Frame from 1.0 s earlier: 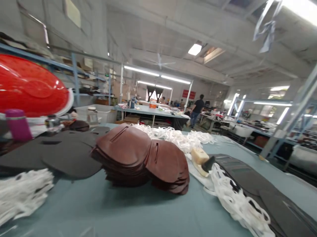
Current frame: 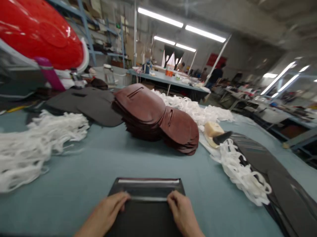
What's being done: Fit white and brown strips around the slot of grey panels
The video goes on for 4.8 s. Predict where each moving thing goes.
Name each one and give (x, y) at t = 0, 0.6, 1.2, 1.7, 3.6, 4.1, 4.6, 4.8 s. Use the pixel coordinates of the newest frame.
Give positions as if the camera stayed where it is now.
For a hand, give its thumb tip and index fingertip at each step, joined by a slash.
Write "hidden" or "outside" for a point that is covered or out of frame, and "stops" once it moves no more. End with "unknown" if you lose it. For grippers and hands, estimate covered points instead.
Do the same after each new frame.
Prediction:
grey slotted panel: (146, 216) (141, 228) (143, 226) (144, 226) hidden hidden (134, 191) (131, 208)
straight white strip: (148, 198) (147, 196) (148, 197) (147, 197) hidden hidden (137, 180) (136, 180)
left hand: (126, 198)/(126, 206) (117, 199)/(116, 204) (120, 196)/(121, 200) (117, 198)/(118, 201) unknown

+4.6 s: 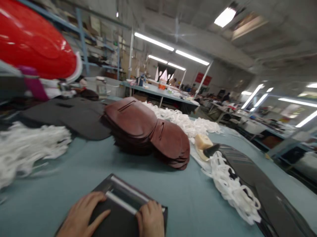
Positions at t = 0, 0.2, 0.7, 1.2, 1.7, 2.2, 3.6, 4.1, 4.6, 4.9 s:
grey slotted panel: (118, 219) outside outside outside outside outside outside (118, 228) (103, 233) outside
straight white strip: (122, 203) (121, 204) (132, 216) (125, 210) (129, 213) (129, 212) (133, 218) (139, 225) hidden hidden
left hand: (108, 208)/(106, 199) (105, 211)/(103, 202) (97, 213)/(113, 196) (98, 213)/(113, 198) (101, 213)/(115, 199) (105, 213)/(117, 202) (117, 231)/(126, 210) (109, 216)/(114, 201) outside/(1, 209) (22, 219)/(26, 215)
right hand: (143, 210)/(141, 213) (129, 204)/(125, 207) (114, 204)/(109, 201) (138, 222)/(131, 218) (146, 236)/(141, 224) (143, 220)/(137, 214) outside/(146, 233) unknown

